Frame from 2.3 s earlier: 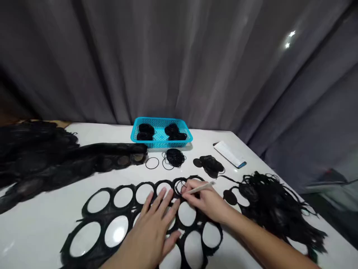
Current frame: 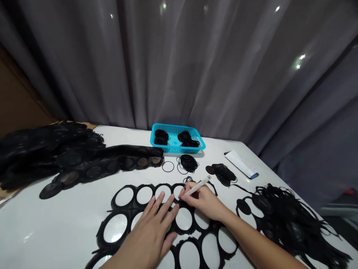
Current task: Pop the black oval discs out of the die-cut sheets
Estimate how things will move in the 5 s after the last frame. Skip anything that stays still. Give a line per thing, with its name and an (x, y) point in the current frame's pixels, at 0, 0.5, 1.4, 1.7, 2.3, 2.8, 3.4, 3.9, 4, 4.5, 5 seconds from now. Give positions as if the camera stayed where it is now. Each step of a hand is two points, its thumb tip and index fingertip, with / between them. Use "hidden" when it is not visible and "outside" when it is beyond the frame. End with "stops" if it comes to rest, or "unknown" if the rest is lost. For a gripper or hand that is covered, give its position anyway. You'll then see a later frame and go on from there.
white craft knife: (197, 187) (197, 193) (206, 210) (203, 215) (200, 250) (231, 178) (189, 216) (181, 211) (183, 211) (182, 217) (182, 231)
black die-cut sheet with oval holes: (170, 226) (170, 225) (171, 224) (170, 228) (169, 226) (168, 232) (160, 243) (160, 242) (160, 239) stops
bunch of thin black rings: (188, 182) (187, 184) (186, 215) (185, 216) (184, 213) (209, 182) (181, 224) (167, 207) (167, 207) (166, 209) (164, 217)
left hand: (173, 230)/(181, 207) (172, 230)/(183, 206) (169, 263)/(181, 233) (170, 260)/(182, 233) (166, 259)/(181, 231) (165, 258)/(177, 230) outside outside/(160, 239) outside/(160, 240) outside/(160, 240) outside/(159, 240)
right hand: (182, 196)/(185, 200) (182, 200)/(186, 205) (186, 220)/(193, 225) (186, 224)/(191, 232) (183, 241)/(185, 245) (211, 178)/(219, 185) (190, 211)/(193, 209) (163, 225)/(167, 229) (165, 229)/(168, 234) (166, 230)/(169, 239) (163, 240)/(167, 249)

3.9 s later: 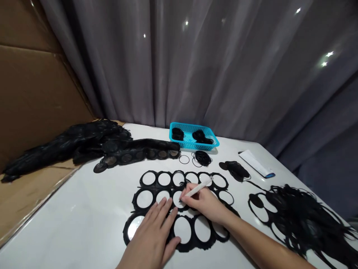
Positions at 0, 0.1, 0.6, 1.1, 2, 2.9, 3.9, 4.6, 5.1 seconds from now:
white craft knife: (197, 189) (199, 190) (198, 194) (198, 204) (200, 164) (175, 174) (192, 147) (158, 175) (154, 198)
black die-cut sheet with oval holes: (180, 208) (180, 207) (180, 207) (181, 206) (188, 204) (185, 208) (185, 204) (176, 207) (176, 211)
bunch of thin black rings: (185, 185) (185, 186) (184, 187) (183, 193) (188, 169) (163, 175) (181, 157) (144, 178) (141, 181)
left hand: (176, 232)/(179, 208) (175, 232)/(179, 208) (175, 231)/(180, 209) (172, 231)/(179, 208) (168, 205)/(168, 181) (155, 210)/(159, 190) (154, 209)/(159, 190) (145, 213)/(147, 195) (145, 213)/(147, 195)
right hand: (183, 198)/(185, 201) (184, 201)/(187, 205) (184, 202)/(187, 208) (182, 208)/(186, 215) (185, 165)/(191, 170) (163, 182)/(165, 185) (179, 150)/(184, 155) (145, 185)/(149, 187) (148, 186)/(148, 191)

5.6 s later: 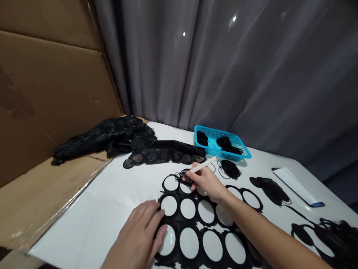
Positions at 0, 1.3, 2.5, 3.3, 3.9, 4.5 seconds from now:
white craft knife: (202, 166) (184, 243) (190, 241) (219, 209) (219, 245) (223, 239)
bunch of thin black rings: (184, 177) (165, 205) (165, 240) (198, 211) (192, 242) (205, 213)
left hand: (166, 225)/(167, 211) (162, 243)/(168, 220) outside/(167, 266) outside/(181, 268) outside/(191, 264) outside/(191, 265)
right hand: (186, 171)/(193, 176) (172, 225)/(169, 230) (173, 253)/(181, 264) (203, 211)/(211, 221) (199, 257)/(208, 268) (213, 220)/(205, 223)

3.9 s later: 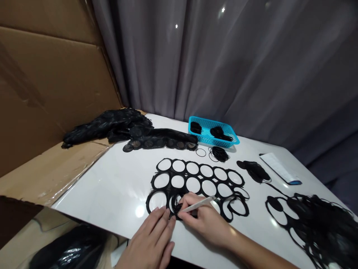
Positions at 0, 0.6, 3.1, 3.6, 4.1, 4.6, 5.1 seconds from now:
white craft knife: (198, 205) (201, 200) (249, 188) (292, 183) (281, 147) (221, 141) (253, 154)
black die-cut sheet with oval holes: (200, 189) (198, 187) hidden hidden (203, 182) (198, 186) (195, 186)
bunch of thin black rings: (177, 203) (189, 183) (224, 187) (259, 182) (262, 151) (216, 149) hidden
right hand: (182, 213)/(187, 219) (195, 188)/(189, 190) (230, 183)/(232, 191) (264, 178)/(266, 187) (260, 148)/(261, 152) (218, 147)/(217, 148) (233, 154)/(236, 160)

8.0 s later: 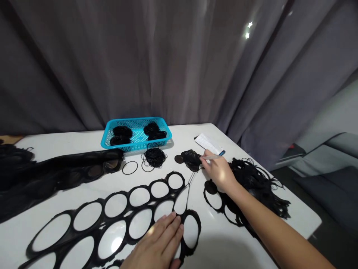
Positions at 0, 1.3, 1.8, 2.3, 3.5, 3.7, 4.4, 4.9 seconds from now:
white craft knife: (209, 158) (193, 175) (192, 182) (192, 183) (196, 171) (197, 173) (196, 175) (195, 182)
black die-cut sheet with oval holes: (128, 230) (128, 232) (127, 231) (127, 231) (127, 232) (127, 232) (118, 252) (118, 252)
few thin black rings: (196, 169) hidden hidden (177, 183) (179, 174) (179, 175) (164, 212) (167, 214)
left hand: (172, 253)/(185, 228) (171, 233)/(179, 205) (171, 235)/(179, 207) (172, 235)/(180, 207) (169, 235)/(180, 206) (170, 235)/(180, 207) (155, 204)/(160, 184) (160, 209)/(163, 196)
right hand: (202, 159)/(203, 164) (179, 182)/(183, 185) (178, 190)/(180, 194) (178, 190)/(180, 194) (184, 176)/(185, 181) (185, 173)/(186, 178) (180, 187)/(187, 186) (179, 191)/(184, 190)

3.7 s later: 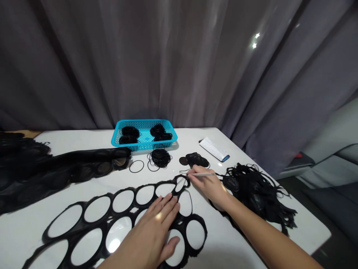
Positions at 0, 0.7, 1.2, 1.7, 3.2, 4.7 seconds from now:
white craft knife: (201, 175) (202, 175) (201, 182) (204, 179) (204, 179) (203, 157)
black die-cut sheet with oval holes: (134, 226) (129, 241) (129, 241) (129, 241) (129, 241) (126, 231)
few thin black rings: (184, 176) (171, 207) (174, 210) (170, 208) (170, 206) hidden
left hand: (174, 233)/(184, 207) (163, 200)/(167, 182) (168, 204)/(169, 194) (162, 195)/(165, 191) (164, 199)/(165, 191) (161, 216)/(165, 192)
right hand: (190, 174)/(191, 180) (187, 185)/(193, 185) (186, 189)/(190, 189) (192, 184)/(196, 192) (192, 185)/(193, 194) (186, 164)/(187, 169)

